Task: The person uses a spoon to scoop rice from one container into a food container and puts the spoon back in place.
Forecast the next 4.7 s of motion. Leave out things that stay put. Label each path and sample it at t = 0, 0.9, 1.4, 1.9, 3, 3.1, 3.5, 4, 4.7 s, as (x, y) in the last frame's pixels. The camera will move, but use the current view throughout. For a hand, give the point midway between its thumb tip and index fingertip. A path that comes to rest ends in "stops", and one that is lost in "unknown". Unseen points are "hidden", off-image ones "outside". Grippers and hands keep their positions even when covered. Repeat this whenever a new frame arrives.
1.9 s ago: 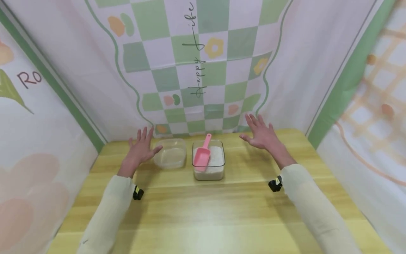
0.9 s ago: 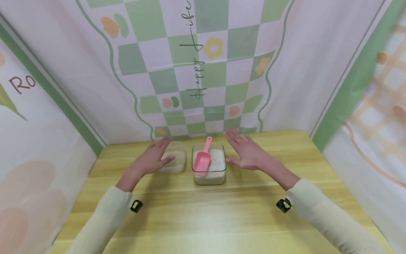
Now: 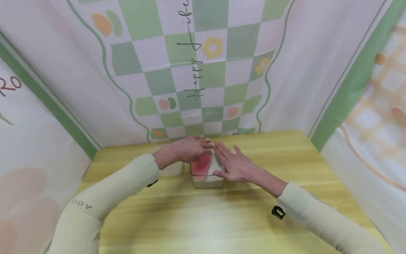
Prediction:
pink plastic scoop: (201, 162) (198, 159) (197, 151) (199, 156) (203, 164) (202, 163) (199, 163) (196, 155) (179, 146)
left hand: (213, 156) (200, 153) (193, 152) (197, 156) (200, 168) (199, 168) (195, 168) (191, 163) (176, 156)

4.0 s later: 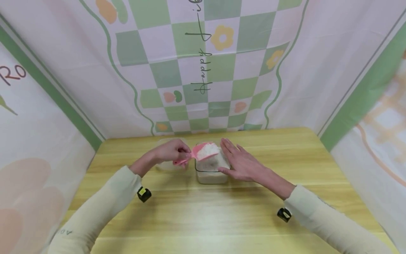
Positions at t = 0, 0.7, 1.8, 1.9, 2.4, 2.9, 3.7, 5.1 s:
pink plastic scoop: (202, 152) (185, 142) (162, 150) (162, 151) (161, 152) (160, 153) (161, 152) (167, 145)
left hand: (197, 160) (182, 152) (161, 160) (161, 160) (161, 160) (161, 160) (162, 157) (166, 155)

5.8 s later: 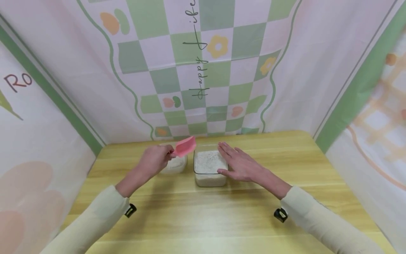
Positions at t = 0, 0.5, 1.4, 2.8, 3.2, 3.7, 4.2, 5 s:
pink plastic scoop: (183, 147) (195, 152) (207, 159) (207, 161) (206, 162) (203, 162) (202, 161) (190, 159)
left hand: (183, 156) (192, 159) (202, 159) (201, 163) (200, 167) (198, 169) (197, 168) (187, 168)

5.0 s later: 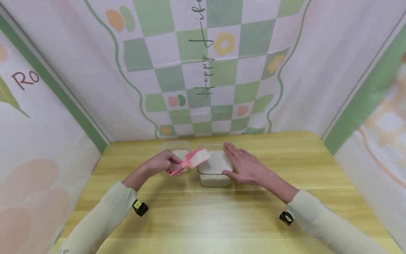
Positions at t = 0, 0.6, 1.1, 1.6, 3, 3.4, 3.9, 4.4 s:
pink plastic scoop: (194, 159) (181, 157) (170, 157) (162, 157) (167, 154) stops
left hand: (191, 168) (179, 168) (168, 167) (162, 166) (164, 160) stops

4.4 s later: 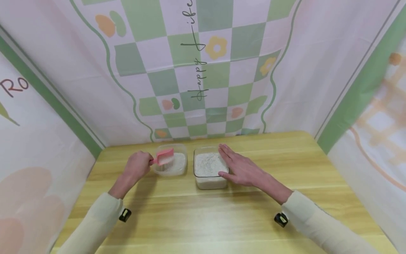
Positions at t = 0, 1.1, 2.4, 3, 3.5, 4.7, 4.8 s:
pink plastic scoop: (164, 157) (172, 152) (204, 151) (213, 153) (214, 158) (204, 165) (203, 165)
left hand: (160, 163) (167, 162) (198, 155) (212, 155) (220, 158) (198, 169) (198, 169)

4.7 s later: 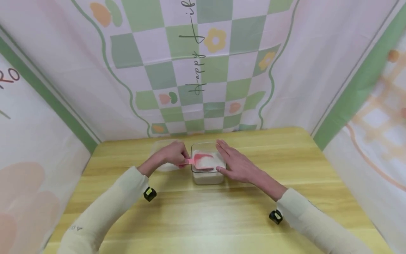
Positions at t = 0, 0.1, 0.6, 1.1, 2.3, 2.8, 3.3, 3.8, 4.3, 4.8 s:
pink plastic scoop: (201, 161) (201, 161) (199, 156) (196, 155) (180, 156) (171, 157) (164, 157) (153, 157) (149, 155) (149, 154)
left hand: (195, 164) (195, 165) (194, 164) (192, 164) (176, 165) (169, 166) (161, 166) (153, 166) (149, 164) (149, 162)

